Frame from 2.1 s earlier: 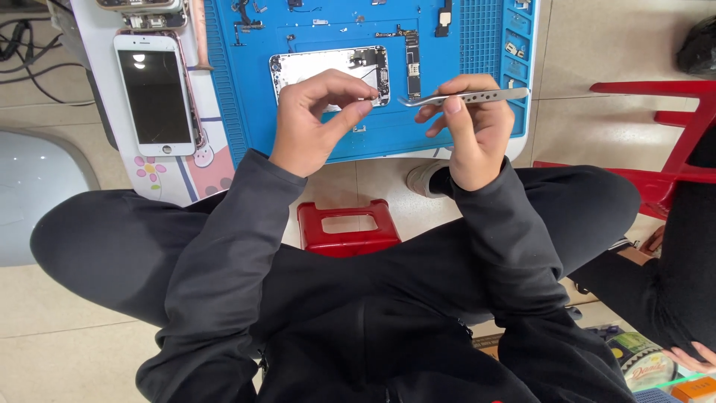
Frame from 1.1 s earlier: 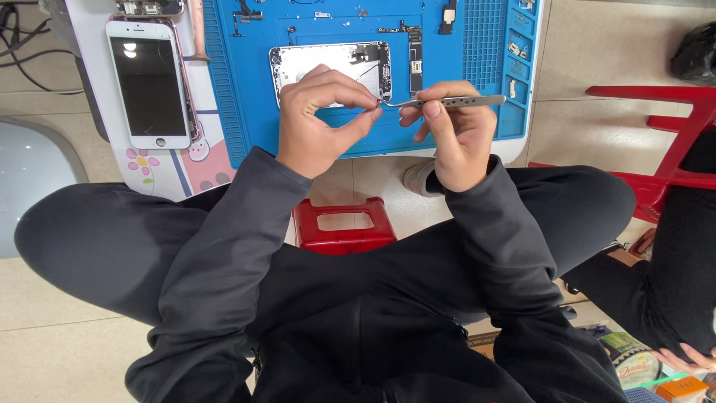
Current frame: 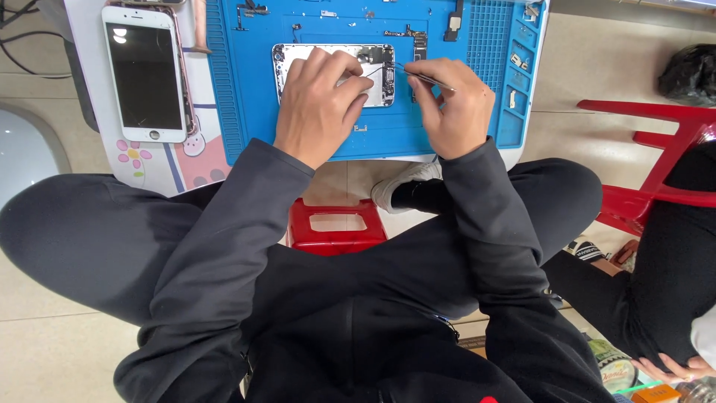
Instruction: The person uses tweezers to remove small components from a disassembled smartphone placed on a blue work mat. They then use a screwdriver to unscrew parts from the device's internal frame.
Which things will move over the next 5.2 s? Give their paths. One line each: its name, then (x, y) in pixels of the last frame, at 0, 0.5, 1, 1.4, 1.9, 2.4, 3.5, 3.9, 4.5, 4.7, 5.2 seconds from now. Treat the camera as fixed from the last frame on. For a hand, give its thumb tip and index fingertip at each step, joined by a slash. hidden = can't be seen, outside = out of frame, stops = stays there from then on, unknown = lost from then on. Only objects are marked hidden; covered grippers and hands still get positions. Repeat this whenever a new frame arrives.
curved metal tweezers: (427, 78) (444, 72) (446, 89) (451, 94) (451, 89) (448, 92) (444, 89) stops
tiny metal phone component: (393, 66) (385, 69) (393, 97) (392, 94) (395, 95) (392, 95) (395, 91) hidden hidden hidden hidden
left hand: (364, 89)/(365, 83) (373, 88)/(370, 73) (391, 97)/(392, 88) (389, 95)/(387, 91) (395, 102)/(391, 89) (394, 102)/(388, 90) (374, 106)/(386, 96) (373, 105)/(391, 94) (367, 109)/(384, 97) (362, 109)/(380, 96) (362, 107)/(381, 92)
right hand: (414, 75)/(409, 68) (428, 69)/(419, 67) (432, 90)/(421, 86) (437, 94)/(430, 88) (436, 88)/(430, 85) (433, 92)/(426, 89) (430, 87)/(422, 83) stops

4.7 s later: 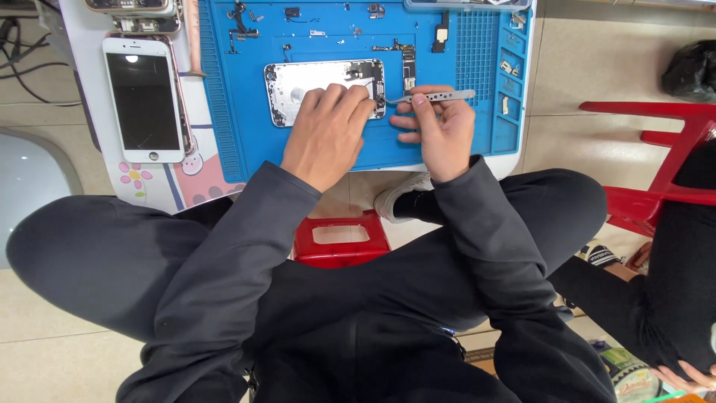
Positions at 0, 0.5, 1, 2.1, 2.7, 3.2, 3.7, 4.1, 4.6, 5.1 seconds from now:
curved metal tweezers: (432, 97) (433, 95) (433, 94) (433, 95) (431, 96) (431, 97) (431, 97) (435, 96) (451, 98) (401, 138)
left hand: (354, 123)/(370, 110) (353, 122)/(371, 106) (357, 122)/(376, 99) (358, 120)/(375, 100) (359, 115)/(372, 100) (358, 119)/(374, 100) (360, 119)/(374, 99) (359, 120)/(375, 99) (359, 112)/(369, 95) (337, 115)/(337, 122)
right hand: (419, 97)/(410, 92) (420, 96)/(411, 91) (417, 93)/(409, 91) (417, 95)/(410, 91) (414, 96)/(408, 92) (413, 98)/(409, 95) (413, 98)/(409, 93) (417, 97)/(413, 92) (425, 98)/(430, 89) (376, 129)/(372, 132)

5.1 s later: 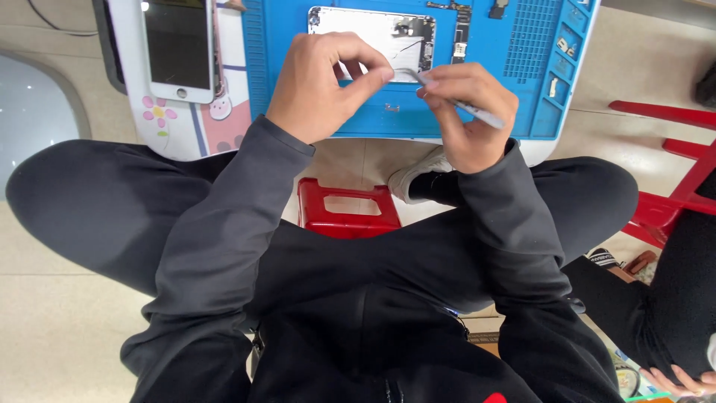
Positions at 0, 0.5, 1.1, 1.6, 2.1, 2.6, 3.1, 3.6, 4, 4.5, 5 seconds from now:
curved metal tweezers: (456, 101) (395, 101) (443, 82) (515, 82) (492, 116) (497, 107) (502, 102) (498, 98) (499, 110) (498, 96) (475, 89)
tiny metal phone component: (395, 72) (353, 105) (387, 87) (433, 73) (443, 78) (443, 80) (447, 86) (442, 81) (446, 85) (449, 73) (431, 67)
left hand: (390, 67)/(389, 76) (341, 48)/(344, 41) (379, 92)/(384, 82) (430, 72)/(431, 65) (434, 78)/(444, 76) (436, 80)/(448, 78) (436, 82)/(445, 78) (435, 79)/(445, 78) (438, 78)/(449, 79) (427, 86)/(424, 67) (420, 83)/(419, 64)
right hand: (429, 89)/(427, 91) (373, 105)/(371, 97) (418, 84)/(412, 80) (489, 78)/(491, 69) (470, 98)/(458, 106) (470, 94)/(466, 97) (468, 90)/(469, 89) (470, 88)/(468, 85) (469, 94)/(465, 92) (477, 90)/(476, 81) (457, 82)/(455, 74)

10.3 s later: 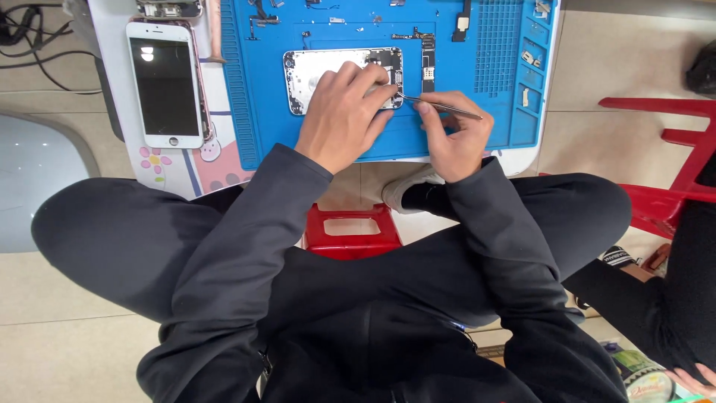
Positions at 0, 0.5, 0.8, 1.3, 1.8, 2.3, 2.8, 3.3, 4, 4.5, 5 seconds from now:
curved metal tweezers: (443, 107) (443, 106) (444, 107) (448, 107) (446, 111) (451, 110) (491, 104) (544, 254) (536, 261) (518, 277) (627, 119)
left hand: (389, 108)/(393, 87) (390, 107)/(394, 85) (390, 107)/(394, 85) (390, 107)/(395, 85) (393, 105)/(396, 86) (395, 99)/(395, 101) (391, 97)/(396, 102) (351, 98)/(353, 102) (345, 95)/(342, 99) (284, 198)/(275, 198) (175, 218)/(166, 231)
right hand: (423, 102)/(420, 98) (425, 101)/(421, 95) (424, 102)/(421, 96) (429, 101)/(426, 95) (425, 104)/(421, 101) (428, 108)/(422, 106) (463, 103)/(459, 98) (533, 260)/(528, 236) (518, 267)/(515, 243) (502, 271)/(508, 259) (624, 113)/(643, 75)

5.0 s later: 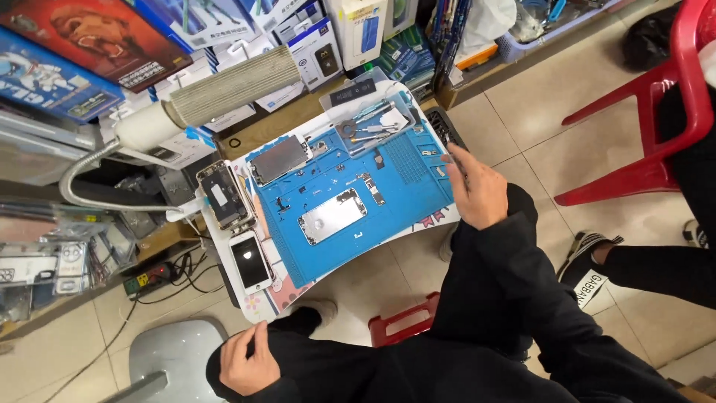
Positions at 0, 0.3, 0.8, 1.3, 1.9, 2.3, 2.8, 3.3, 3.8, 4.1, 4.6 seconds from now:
curved metal tweezers: (459, 166) (487, 187) (463, 195) (477, 188) (393, 189) (378, 188) (377, 195) (397, 190) (381, 191) stops
left hand: (261, 319)/(258, 327) (251, 329)/(247, 336) (249, 311)/(248, 310) (309, 222)/(308, 224) (346, 222)/(348, 226) (365, 220)/(358, 230) (349, 222)/(340, 227) (347, 214)/(351, 215) (314, 213)/(334, 231) (330, 208)/(340, 218) (343, 211)/(340, 210)
right hand: (450, 165)/(451, 144) (471, 178)/(472, 172) (452, 189)/(451, 183) (465, 179)/(453, 181) (384, 187)/(380, 195) (371, 189)/(373, 189) (368, 194)/(362, 195) (383, 194)/(379, 197) (373, 193)/(367, 199) (370, 197)/(366, 198) (370, 195)/(365, 191)

